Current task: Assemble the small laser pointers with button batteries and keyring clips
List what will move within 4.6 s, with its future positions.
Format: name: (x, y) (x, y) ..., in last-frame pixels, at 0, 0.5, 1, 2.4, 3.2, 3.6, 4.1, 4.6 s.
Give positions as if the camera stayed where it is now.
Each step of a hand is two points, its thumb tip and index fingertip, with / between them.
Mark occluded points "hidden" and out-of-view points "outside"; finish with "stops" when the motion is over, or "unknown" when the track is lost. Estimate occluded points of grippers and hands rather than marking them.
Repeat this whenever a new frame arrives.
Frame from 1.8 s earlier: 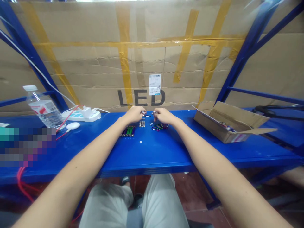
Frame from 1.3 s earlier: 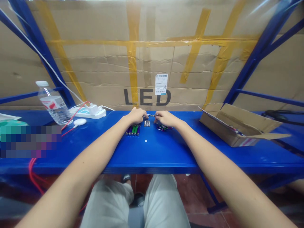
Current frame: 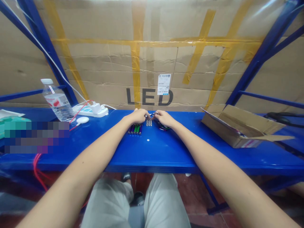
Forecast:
silver laser pointer barrel: (147, 116) hidden hidden (128, 128) stops
metal carabiner keyring clip: (156, 115) (166, 111) (165, 110) (164, 112) (154, 114) stops
left hand: (144, 118)/(151, 119) (131, 120)/(128, 118) (125, 126)/(125, 125) (128, 126)/(129, 126) (152, 113)/(153, 113) stops
right hand: (155, 115)/(154, 118) (166, 108)/(165, 113) (166, 109)/(165, 113) (164, 111)/(163, 116) (152, 116)/(154, 117) (152, 113)/(151, 112) (153, 116)/(146, 109) (153, 113)/(150, 116)

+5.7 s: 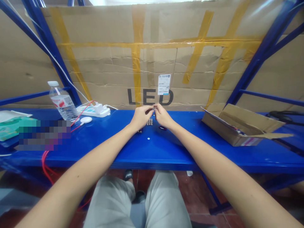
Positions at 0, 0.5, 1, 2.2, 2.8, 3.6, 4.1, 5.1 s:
metal carabiner keyring clip: (154, 108) (156, 110) (155, 109) hidden (176, 119) (179, 121) (181, 123) (177, 125)
left hand: (153, 111)/(156, 108) (153, 112)/(156, 112) (154, 112)/(156, 112) (139, 105)/(139, 103) (128, 117)/(129, 117) (130, 122)/(132, 123) (130, 123)/(131, 123) (129, 119)/(129, 120)

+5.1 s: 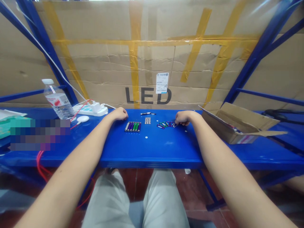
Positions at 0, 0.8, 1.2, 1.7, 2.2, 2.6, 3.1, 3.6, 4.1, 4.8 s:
black laser pointer barrel: (144, 114) (144, 114) (142, 114) (141, 103) (152, 110) (152, 112) (153, 111) (151, 109) (145, 115) (146, 113)
dark carabiner keyring clip: (152, 114) (152, 114) (151, 114) (145, 105) (157, 112) (157, 113) (158, 113) (157, 109) (161, 111) (161, 113)
left hand: (127, 118)/(127, 119) (142, 110)/(143, 112) (143, 115)/(141, 115) (140, 106)/(142, 104) (152, 111)/(153, 113) (153, 111)/(153, 116) (152, 113)/(154, 113) (150, 108)/(152, 113) (145, 114)/(146, 116) (143, 114)/(146, 115)
right hand: (177, 125)/(178, 124) (177, 121)/(177, 122) (175, 120)/(175, 120) (163, 106)/(163, 106) (153, 112)/(158, 114) (153, 116)/(157, 116) (155, 114)/(159, 115) (155, 110)/(157, 113) (160, 111)/(160, 114) (160, 113)/(160, 116)

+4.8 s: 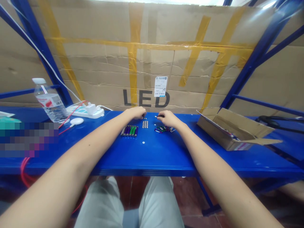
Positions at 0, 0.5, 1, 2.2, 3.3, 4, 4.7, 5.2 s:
black laser pointer barrel: (143, 116) (141, 115) (142, 117) (135, 110) (120, 130) stops
dark carabiner keyring clip: (159, 117) (152, 115) (152, 117) (157, 113) (161, 113) (161, 113) (150, 116) (149, 114)
left hand: (141, 118)/(144, 118) (139, 116)/(144, 117) (140, 118)/(146, 120) (134, 113)/(137, 113) (121, 129)/(123, 126) (120, 130)/(123, 128) (148, 117)/(150, 116) (147, 114)/(147, 115)
right hand: (158, 117)/(158, 120) (151, 115)/(151, 118) (151, 117)/(151, 120) (157, 113)/(156, 116) (160, 113)/(159, 115) (160, 113)/(159, 116) (149, 117)/(150, 120) (148, 117)/(141, 112)

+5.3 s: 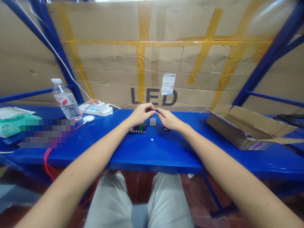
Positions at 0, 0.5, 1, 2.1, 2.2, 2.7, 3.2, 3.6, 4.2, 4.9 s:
dark carabiner keyring clip: (157, 111) (158, 111) (172, 109) (175, 110) (176, 110) (182, 120) (178, 120) (183, 118) (187, 129) (186, 128)
left hand: (156, 112)/(155, 112) (157, 114)/(158, 115) (135, 113)/(135, 113) (130, 122)/(132, 123) (130, 120)/(132, 121) (130, 117)/(129, 119) stops
right hand: (156, 114)/(150, 111) (157, 113)/(151, 111) (172, 111)/(168, 108) (174, 113)/(172, 111) (176, 112)/(174, 110) (182, 120)/(184, 122) (180, 120)/(176, 117) (184, 121)/(182, 121) (189, 130)/(190, 129) (188, 131)/(189, 129)

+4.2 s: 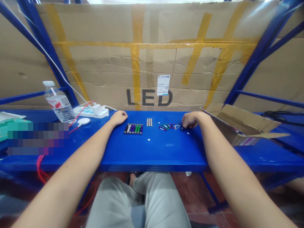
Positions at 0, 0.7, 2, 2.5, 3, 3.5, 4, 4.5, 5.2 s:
left hand: (126, 117)/(127, 118) (127, 117)/(127, 118) (126, 117)/(127, 117) (126, 114)/(127, 115) (135, 113)/(138, 115) (135, 113)/(138, 115) (137, 119)/(141, 120) (141, 123)/(143, 125) (142, 123)/(144, 124)
right hand: (185, 129)/(186, 128) (183, 130)/(185, 128) (181, 120)/(180, 121) (180, 115)/(178, 117) (175, 117)/(174, 119) stops

